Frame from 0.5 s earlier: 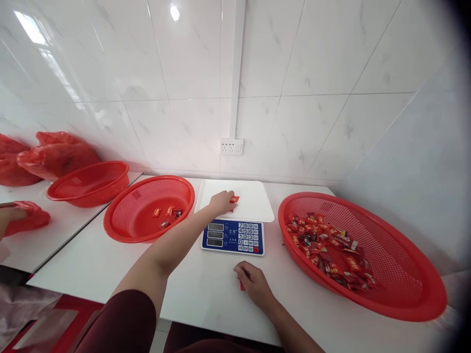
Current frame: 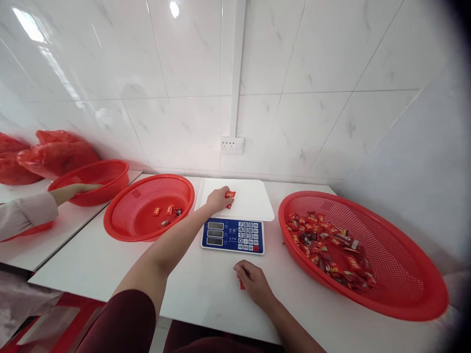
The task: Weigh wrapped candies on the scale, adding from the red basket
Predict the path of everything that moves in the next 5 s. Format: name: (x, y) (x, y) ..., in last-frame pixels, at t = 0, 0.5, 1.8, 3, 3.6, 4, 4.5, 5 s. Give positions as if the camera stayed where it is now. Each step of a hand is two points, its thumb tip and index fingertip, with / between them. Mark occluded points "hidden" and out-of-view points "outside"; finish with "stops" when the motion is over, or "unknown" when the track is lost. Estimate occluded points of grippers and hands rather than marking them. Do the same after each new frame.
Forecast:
small bunch of red wrapped candies: (230, 196) (234, 201) (232, 201) (150, 220) stops
small red wrapped candy: (242, 284) (242, 284) (242, 284) (264, 268) hidden hidden hidden hidden
left hand: (230, 199)/(229, 196) (234, 205)/(232, 202) (231, 205)/(231, 202) (212, 225)/(212, 221) (252, 278)/(253, 278) stops
right hand: (236, 266)/(236, 276) (237, 265)/(236, 274) (237, 265)/(237, 275) (261, 250)/(259, 257) (295, 241)/(295, 219) (320, 242)/(307, 228) (328, 276)/(312, 251) (341, 232)/(336, 220)

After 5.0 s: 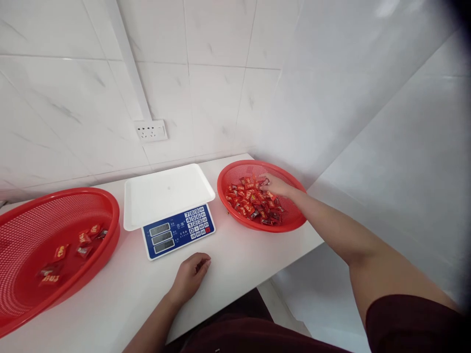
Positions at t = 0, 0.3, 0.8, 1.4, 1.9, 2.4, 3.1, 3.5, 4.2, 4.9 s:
dark red candy with picture on wrapper: hidden hidden hidden hidden (225, 197) (182, 239) (211, 213) (247, 197) (244, 203) (169, 199)
orange-red candy with yellow lettering: hidden hidden hidden hidden (218, 193) (164, 234) (193, 207) (231, 184) (232, 191) (132, 185)
red and black wrapped candy: hidden hidden hidden hidden hidden hidden hidden hidden (259, 198) (227, 218)
left hand: (209, 261)/(212, 262) (208, 260)/(211, 262) (208, 261)/(211, 263) (210, 261)/(214, 260) (213, 231)/(199, 208) (172, 233)/(172, 224) (204, 203)/(196, 194) (245, 182)/(241, 180) (250, 192)/(245, 188) (146, 186)/(138, 182)
right hand: (261, 189)/(257, 181) (258, 199)/(255, 186) (255, 195)/(252, 188) (257, 183)/(258, 179) (224, 204)/(221, 192) (183, 244)/(171, 225) (209, 223)/(203, 206) (257, 199)/(258, 188) (255, 200)/(257, 191) (224, 222)/(222, 215)

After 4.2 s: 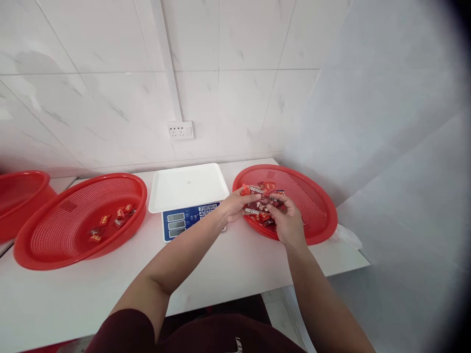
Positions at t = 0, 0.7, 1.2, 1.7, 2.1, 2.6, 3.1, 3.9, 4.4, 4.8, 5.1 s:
dark red candy with picture on wrapper: (258, 206) (188, 191) stops
maroon candy with white lettering: hidden hidden (184, 191) (196, 189) (208, 192) stops
orange-red candy with yellow lettering: (245, 191) (156, 174) (167, 187) (178, 181) (170, 187) (173, 191) (169, 187) (159, 204) stops
red and black wrapped candy: (272, 203) (238, 215) (234, 219) (232, 221) (230, 225) (228, 227) (226, 228) (218, 216) (202, 187) (198, 183) (198, 183)
left hand: (261, 195)/(258, 190) (169, 177)/(163, 173) (183, 188)/(180, 185) (189, 181)/(185, 179) (182, 189)/(177, 186) (185, 194)/(183, 185) (177, 192)/(172, 175) (197, 258)/(205, 255) stops
right hand: (267, 203)/(271, 196) (231, 219)/(231, 212) (228, 223)/(227, 217) (227, 226)/(225, 220) (226, 229)/(223, 223) (225, 230)/(222, 225) (223, 231)/(220, 226) (214, 221)/(216, 212) (199, 197)/(200, 183) (248, 198)/(247, 190) (259, 221)/(250, 210)

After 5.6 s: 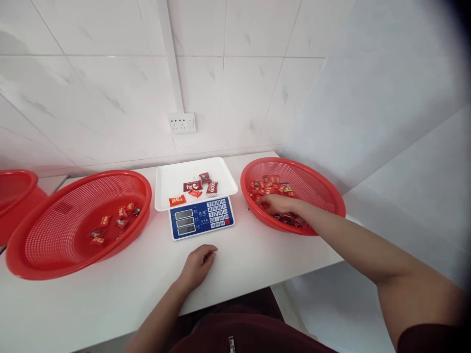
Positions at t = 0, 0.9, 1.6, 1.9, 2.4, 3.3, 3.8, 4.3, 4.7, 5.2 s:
small square orange-red candy: hidden (239, 176) (202, 178) (201, 176) (199, 175) (192, 172) stops
long red wrapped candy: hidden hidden hidden hidden hidden (219, 222) (222, 256) (216, 254) (218, 256) (221, 256)
left hand: (212, 254)/(217, 251) (212, 255)/(218, 252) (211, 256)/(218, 253) (211, 257)/(218, 253) (212, 257)/(219, 253) (212, 257)/(218, 253) (220, 258)/(224, 256) (215, 256)/(215, 266) stops
right hand: (265, 212)/(258, 208) (237, 177)/(235, 174) (198, 172)/(199, 176) (196, 173)/(197, 167) (198, 176)/(196, 164) (217, 226)/(204, 214) (220, 260)/(209, 238) (217, 259)/(210, 251) (218, 258)/(224, 266) (219, 257)/(228, 266)

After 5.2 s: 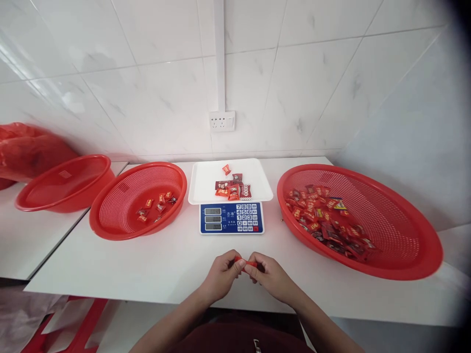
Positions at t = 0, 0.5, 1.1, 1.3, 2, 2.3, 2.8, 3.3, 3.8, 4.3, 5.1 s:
red perforated plastic basket: (139, 201) (139, 201) (139, 201) (139, 201) (139, 201) (139, 201) (139, 201) (35, 261) (30, 258) (73, 230) (44, 250)
left hand: (246, 259)/(242, 271) (248, 262)/(240, 277) (245, 261)/(238, 278) (245, 262)/(238, 279) (205, 225)/(195, 210) (185, 214)/(169, 202) (145, 237)/(141, 232) (99, 243)/(93, 239) (125, 215)/(101, 214) (129, 225)/(122, 221) (109, 230)/(104, 226)
right hand: (244, 263)/(252, 275) (241, 273)/(253, 281) (238, 273)/(249, 281) (238, 271)/(247, 281) (241, 262)/(248, 276) (240, 263)/(247, 276) (239, 265)/(247, 275) (239, 268)/(245, 277) stops

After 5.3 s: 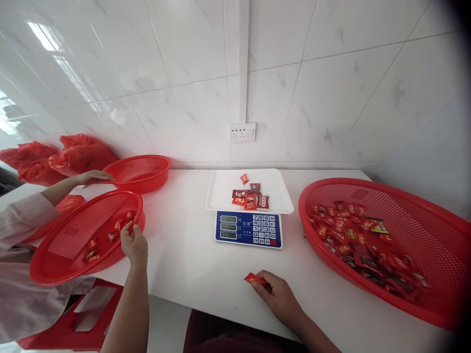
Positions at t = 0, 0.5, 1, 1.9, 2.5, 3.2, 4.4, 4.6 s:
red perforated plastic basket: (88, 235) (79, 238) (96, 188) stops
red perforated plastic basket: (137, 174) (137, 174) (143, 182) (160, 204) stops
orange-red candy with yellow lettering: (238, 201) (238, 201) (238, 201) (238, 201) (239, 201) (183, 188) hidden hidden

